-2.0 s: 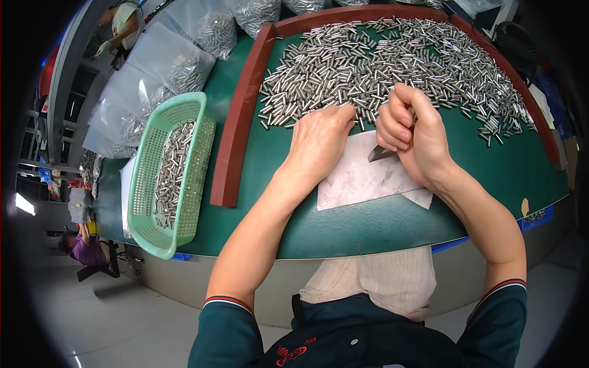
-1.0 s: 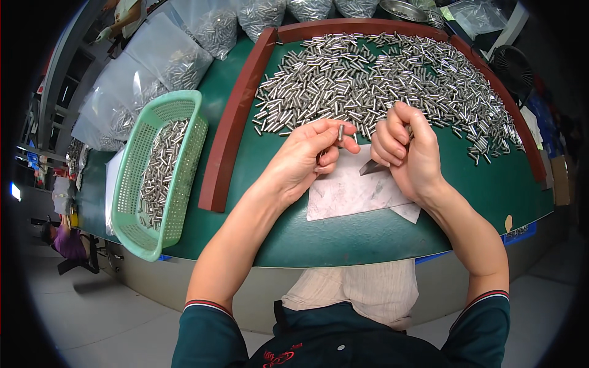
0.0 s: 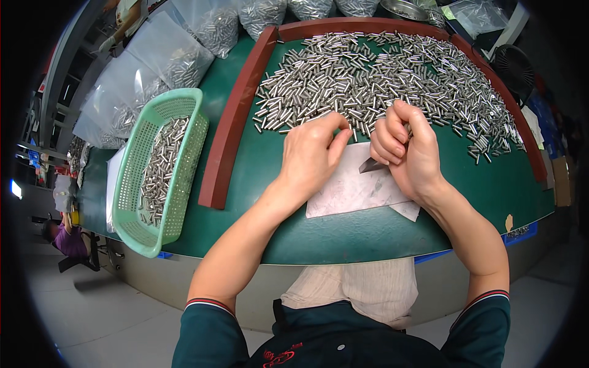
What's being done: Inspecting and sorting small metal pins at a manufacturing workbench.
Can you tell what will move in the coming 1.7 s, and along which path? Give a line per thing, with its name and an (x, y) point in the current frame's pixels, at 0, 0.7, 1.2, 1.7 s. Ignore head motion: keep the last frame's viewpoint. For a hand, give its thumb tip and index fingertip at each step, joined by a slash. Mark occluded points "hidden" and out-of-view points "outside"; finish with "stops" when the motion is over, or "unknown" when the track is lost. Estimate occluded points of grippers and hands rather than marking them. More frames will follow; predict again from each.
small silver metal pin: hidden (339, 124) (345, 126) (350, 129)
left hand: (349, 132)/(341, 131) (333, 111)/(336, 124) (342, 132)/(341, 127) (347, 130)/(355, 132)

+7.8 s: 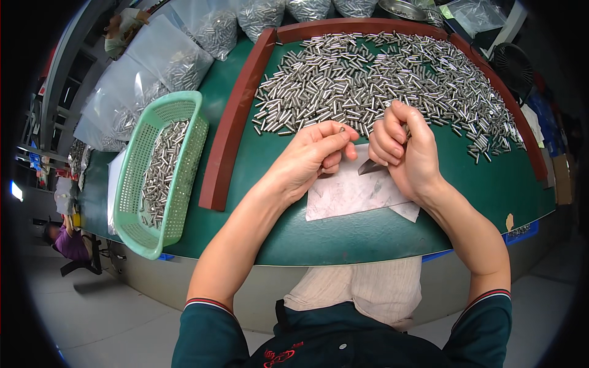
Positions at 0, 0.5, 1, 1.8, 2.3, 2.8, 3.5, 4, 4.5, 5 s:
small silver metal pin: (342, 130) (342, 131) (341, 128) (350, 136) (354, 140) (355, 141) (353, 173) stops
left hand: (346, 133)/(354, 138) (346, 134)/(353, 141) (342, 130)/(352, 135) (353, 142)/(362, 142) (355, 143)/(361, 138) (351, 142)/(359, 139) (347, 179)/(338, 170) (344, 177)/(336, 176) unknown

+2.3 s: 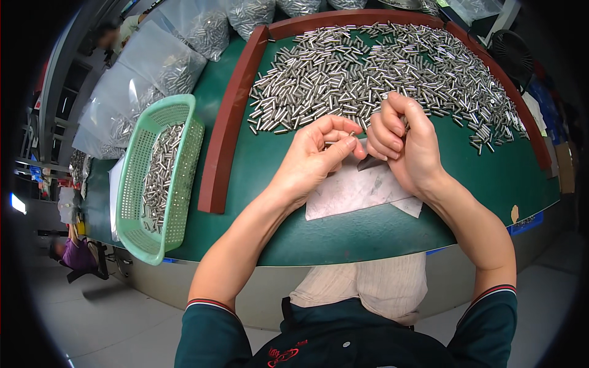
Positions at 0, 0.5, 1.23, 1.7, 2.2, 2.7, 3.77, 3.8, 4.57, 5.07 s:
small silver metal pin: (352, 134) (353, 136) (352, 169) (352, 170) (352, 169) (353, 169) (353, 169) (354, 170) (352, 149) (351, 149)
left hand: (353, 138)/(359, 132) (349, 137)/(357, 134) (347, 175)/(338, 166) (343, 173)/(336, 172) unknown

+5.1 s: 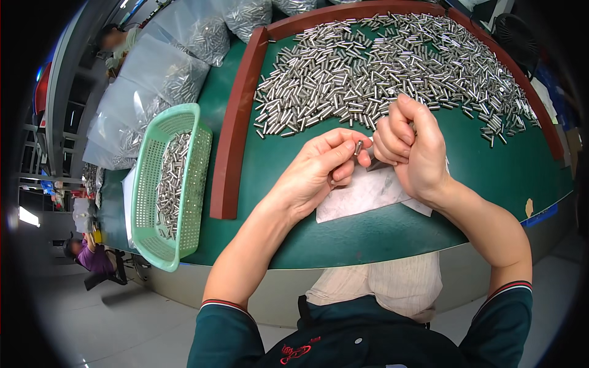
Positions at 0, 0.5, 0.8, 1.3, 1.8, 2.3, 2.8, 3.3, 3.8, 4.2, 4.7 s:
small bunch of silver metal pins: hidden hidden hidden (313, 125) (317, 124) (314, 122) (348, 128) (355, 134) (362, 169) stops
left hand: (354, 142)/(366, 143) (339, 128)/(356, 139) (315, 113)/(319, 128) (316, 129)/(307, 126) (311, 129)/(307, 129) (309, 128)/(307, 124) (345, 135)/(343, 127) (349, 143)/(351, 135) (352, 166)/(340, 167) (356, 163)/(342, 165) (360, 163)/(346, 163)

